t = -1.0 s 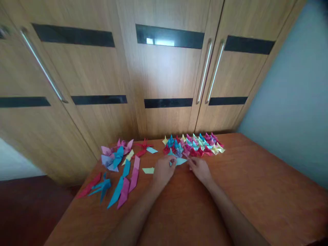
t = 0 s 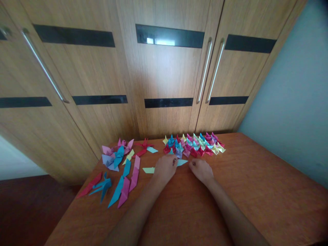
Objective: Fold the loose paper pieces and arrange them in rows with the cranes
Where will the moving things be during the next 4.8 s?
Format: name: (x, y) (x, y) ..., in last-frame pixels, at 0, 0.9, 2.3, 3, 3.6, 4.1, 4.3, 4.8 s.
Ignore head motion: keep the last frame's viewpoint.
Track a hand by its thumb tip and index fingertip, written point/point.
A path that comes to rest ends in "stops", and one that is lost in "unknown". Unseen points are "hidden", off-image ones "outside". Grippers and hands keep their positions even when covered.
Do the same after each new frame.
blue paper crane: (105, 186) (105, 186) hidden (173, 172) (171, 178) (172, 177) (173, 175) (171, 169)
left hand: (177, 161)/(178, 162) (173, 157)/(173, 156) (117, 176)/(118, 174) (172, 179)/(173, 178) (172, 180)/(172, 184) (164, 179)/(166, 178) (163, 179)/(163, 178) (166, 173)/(166, 178)
right hand: (191, 163)/(191, 168) (191, 163)/(192, 168) (183, 167)/(183, 174) (180, 172)/(177, 172) (177, 177)/(177, 180) (186, 171)/(187, 177) (187, 168)/(188, 175) (183, 171)/(185, 177)

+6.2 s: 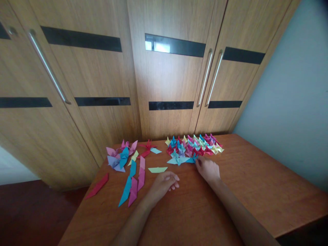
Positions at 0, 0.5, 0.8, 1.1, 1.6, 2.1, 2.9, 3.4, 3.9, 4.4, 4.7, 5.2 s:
lavender paper crane: (114, 163) (114, 163) (114, 163) (114, 163) (114, 163) (114, 162) (120, 165) (175, 172) (176, 177) (176, 177) (176, 174) (173, 171)
left hand: (177, 177)/(179, 181) (177, 177)/(179, 181) (177, 177)/(179, 181) (177, 177)/(179, 181) (172, 171)/(173, 173) (117, 158)/(114, 155) (116, 162)/(115, 160) (173, 173)/(176, 170) (171, 175)/(170, 169) (173, 178)/(174, 182) (168, 175)/(169, 181) (167, 173)/(167, 179)
right hand: (197, 160)/(199, 164) (196, 160)/(198, 163) (195, 159)/(197, 162) (195, 160)/(197, 163) (187, 167)/(188, 173) (183, 173)/(185, 179) (183, 173)/(185, 180) (180, 176)/(176, 180) (181, 176)/(179, 182) (185, 175)/(184, 180) (188, 170)/(187, 173) (190, 167)/(189, 170)

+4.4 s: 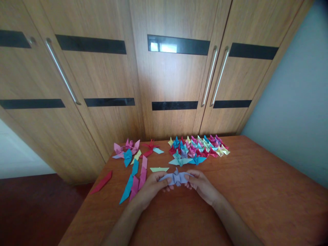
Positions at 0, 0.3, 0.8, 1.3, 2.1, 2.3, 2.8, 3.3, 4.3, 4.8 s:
lavender paper crane: (176, 178) (176, 175) (173, 172) (179, 174) (212, 161) stops
left hand: (173, 179)/(174, 183) (169, 175)/(170, 181) (167, 173)/(168, 179) (170, 176)/(172, 181) (167, 171)/(172, 178) (168, 172)/(172, 179) (168, 173)/(172, 179) (168, 173)/(172, 179) (159, 166)/(162, 168) (124, 160)/(123, 162)
right hand: (185, 176)/(185, 181) (189, 172)/(188, 175) (191, 168)/(191, 171) (187, 176)/(185, 177) (215, 164)/(217, 166) (213, 163)/(215, 165) (212, 162)/(214, 164) (212, 162)/(214, 165) (190, 174)/(192, 181) (190, 175)/(192, 181)

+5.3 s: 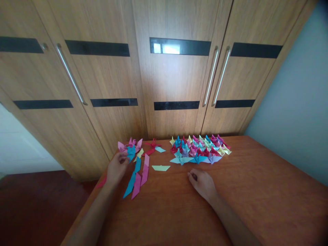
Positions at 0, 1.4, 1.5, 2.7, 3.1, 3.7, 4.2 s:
blue paper crane: (131, 152) (183, 185) (183, 185) (181, 175) (223, 159) stops
left hand: (131, 157)/(129, 155) (179, 190)/(182, 195) (178, 187)/(180, 193) (175, 179)/(176, 181) (177, 182)/(178, 184) stops
right hand: (190, 174)/(193, 180) (194, 184)/(189, 184) (194, 183)/(189, 182) (187, 179)/(186, 182) (226, 165)/(228, 167) (228, 160)/(231, 163) (227, 161)/(230, 163)

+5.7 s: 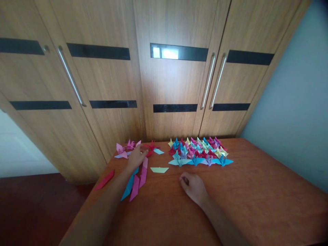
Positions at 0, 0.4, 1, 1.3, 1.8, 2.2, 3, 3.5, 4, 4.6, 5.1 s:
red paper crane: (151, 147) (152, 146) (176, 172) (172, 172) (172, 171) (174, 174) (180, 183) (179, 177) (175, 174) (209, 169) (222, 169)
left hand: (147, 150)/(145, 146) (150, 146)/(150, 144) (171, 170)/(168, 160) (168, 170)/(164, 166) (165, 170)/(162, 169) (168, 173)/(166, 172) (176, 182)/(176, 189) (171, 177)/(171, 183) (171, 175)/(170, 181) (176, 180)/(177, 188) (176, 184)/(177, 189)
right hand: (183, 179)/(182, 182) (183, 178)/(182, 182) (188, 172)/(181, 177) (181, 180)/(180, 181) (186, 172)/(182, 176) (184, 176)/(181, 173) (187, 178)/(187, 185) (191, 170)/(192, 177) (184, 178)/(184, 179) (213, 175)/(214, 176) (228, 173)/(230, 175)

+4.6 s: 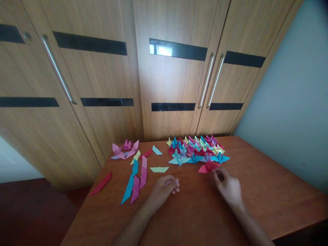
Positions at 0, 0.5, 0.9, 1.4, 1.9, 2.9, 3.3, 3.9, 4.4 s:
red paper crane: (209, 167) (221, 166) (219, 164) (218, 164) (217, 163) (219, 163) stops
pink paper crane: (133, 150) (133, 150) (133, 150) (133, 150) (133, 150) (133, 150) (134, 147) (149, 151) (183, 177)
right hand: (214, 173)/(213, 173) (226, 169)/(228, 172) (225, 167)/(226, 168) (223, 166)/(225, 169) (221, 166)/(224, 168) (183, 176)/(183, 180) (184, 175)/(184, 179) (185, 172)/(185, 177) (185, 174)/(183, 175)

